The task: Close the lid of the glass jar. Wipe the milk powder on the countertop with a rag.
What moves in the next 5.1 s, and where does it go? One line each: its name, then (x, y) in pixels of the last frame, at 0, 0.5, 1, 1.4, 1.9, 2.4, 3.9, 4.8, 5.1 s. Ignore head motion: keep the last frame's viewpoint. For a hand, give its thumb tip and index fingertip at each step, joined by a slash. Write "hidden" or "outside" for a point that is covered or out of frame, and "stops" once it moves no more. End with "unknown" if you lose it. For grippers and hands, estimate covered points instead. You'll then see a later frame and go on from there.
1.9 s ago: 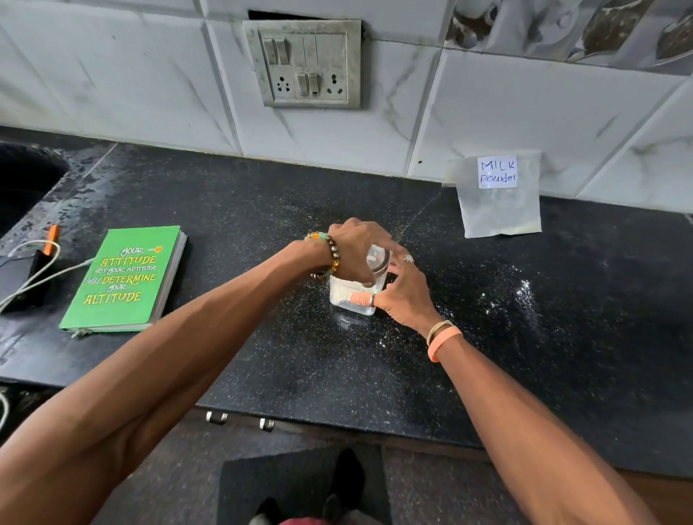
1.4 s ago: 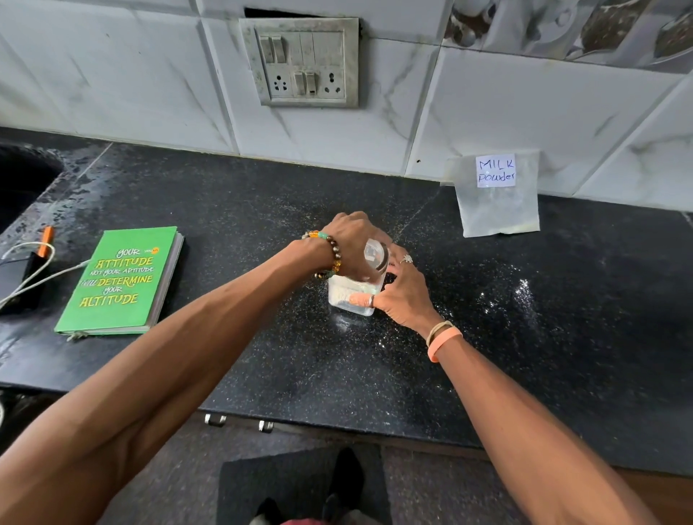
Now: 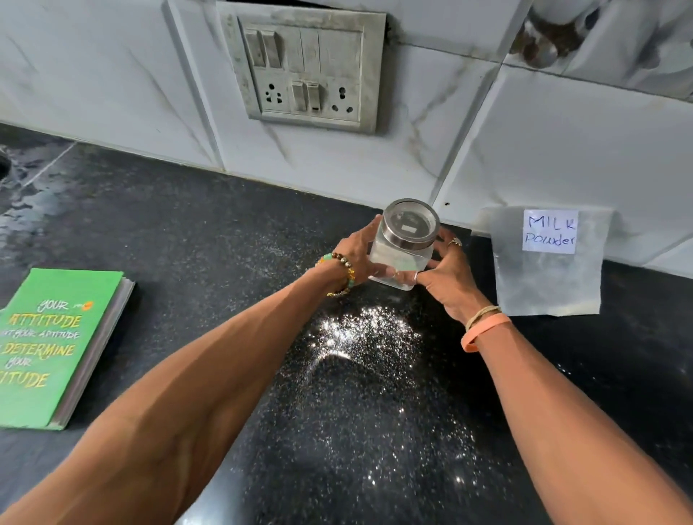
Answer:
left hand: (391, 277)/(381, 217) (354, 276)/(340, 219) (214, 325)/(222, 285) (172, 451)/(186, 427) outside (497, 487)/(490, 476) outside outside unknown
right hand: (392, 279)/(422, 230) (388, 286)/(434, 233) (276, 326)/(344, 276) (214, 492)/(266, 437) outside outside/(605, 509) outside unknown

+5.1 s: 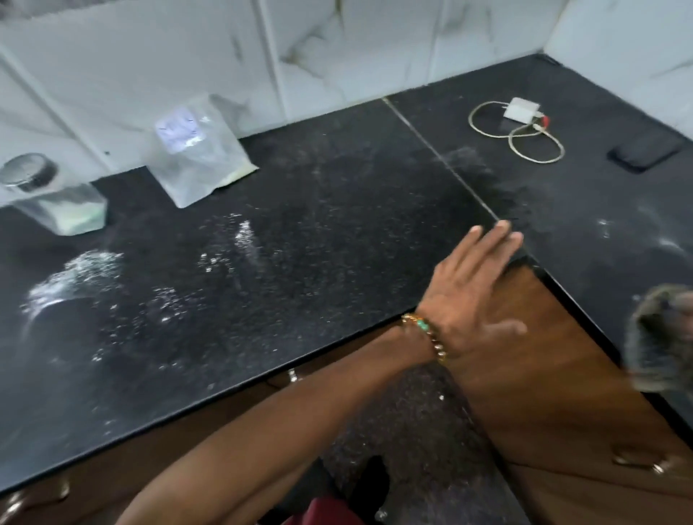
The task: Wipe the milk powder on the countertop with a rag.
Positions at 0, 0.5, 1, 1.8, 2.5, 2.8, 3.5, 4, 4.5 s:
checkered rag: hidden (266, 354) (166, 388) (225, 246) (240, 211) (118, 322) (65, 268) outside (11, 381)

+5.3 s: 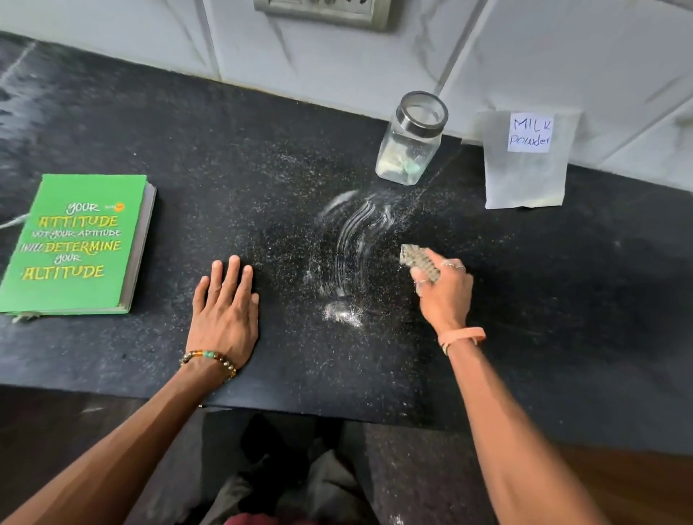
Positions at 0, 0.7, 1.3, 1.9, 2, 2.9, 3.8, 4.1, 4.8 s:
square glass jar of milk powder: (409, 146) (409, 146) (409, 146) (411, 147) (414, 147) (335, 150) (345, 160) stops
round metal-rimmed jar lid: (422, 113) (422, 113) (422, 113) (422, 115) (423, 116) (332, 118) (351, 127) stops
checkered rag: (420, 263) (434, 286) (464, 291) (449, 255) (446, 247) (418, 259) (395, 319) (531, 349) (216, 459)
left hand: (253, 297)/(244, 271) (438, 319)/(392, 259) (424, 215)/(369, 170) (417, 166)/(399, 105) (418, 166)/(399, 106) (351, 170)/(304, 112) (339, 232)/(277, 191) (275, 318)/(257, 284) (191, 394)/(207, 362)
right hand: (416, 272)/(425, 251) (450, 251)/(432, 252) (445, 280)/(471, 266) (423, 245)/(451, 230) (416, 237)/(444, 220) (401, 263)/(401, 233) (393, 321)/(383, 295) (515, 353)/(521, 329) (230, 428)/(226, 405)

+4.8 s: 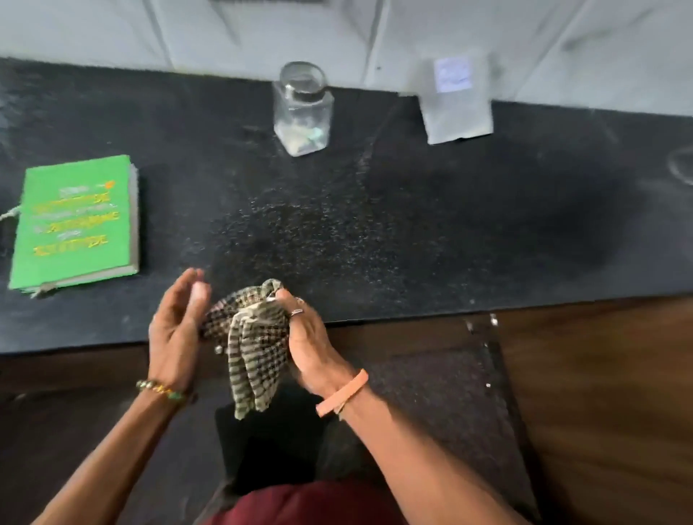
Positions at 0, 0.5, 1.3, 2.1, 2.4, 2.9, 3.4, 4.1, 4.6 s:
checkered rag: (251, 341) (374, 330) (390, 212) (191, 269) (214, 193) (148, 313) (49, 395) (214, 280) (235, 203)
green book: (75, 222) (75, 222) (75, 222) (85, 231) (83, 225) (90, 219) stops
left hand: (220, 290)/(224, 278) (343, 294)/(347, 290) (339, 242)/(338, 218) (70, 255)/(13, 247) (67, 258)/(38, 248) (49, 408)/(50, 395) (66, 452)/(91, 435) (172, 313)/(143, 311) (198, 256)/(182, 242)
right hand: (259, 301)/(248, 311) (416, 322)/(392, 323) (358, 216)/(368, 196) (167, 303)/(146, 268) (183, 201)/(186, 171) (124, 351)/(107, 333) (23, 400)/(14, 394) (220, 255)/(238, 239) (234, 215)/(232, 190)

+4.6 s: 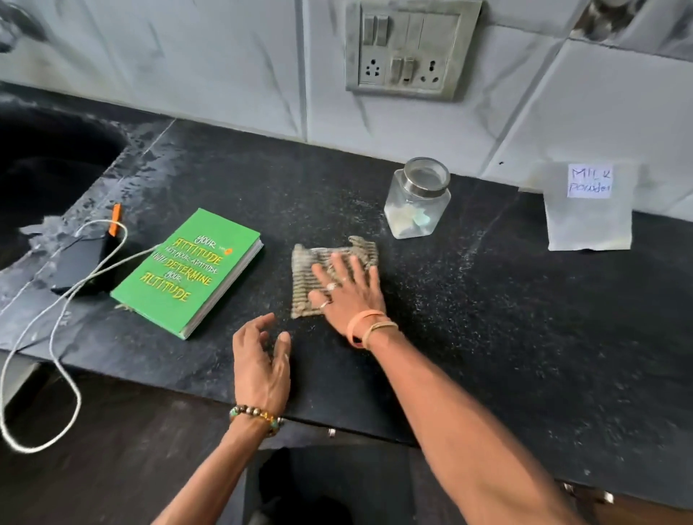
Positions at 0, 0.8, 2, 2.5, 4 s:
checkered rag: (330, 277) (414, 320) (507, 412) (432, 451) (250, 266)
left hand: (286, 332)/(275, 314) (387, 296)/(385, 282) (500, 407)/(481, 402) (418, 462)/(395, 398) (219, 259)/(230, 234)
right hand: (326, 290)/(330, 263) (423, 339)/(430, 307) (520, 405)/(524, 408) (433, 417)/(451, 422) (275, 269)/(285, 247)

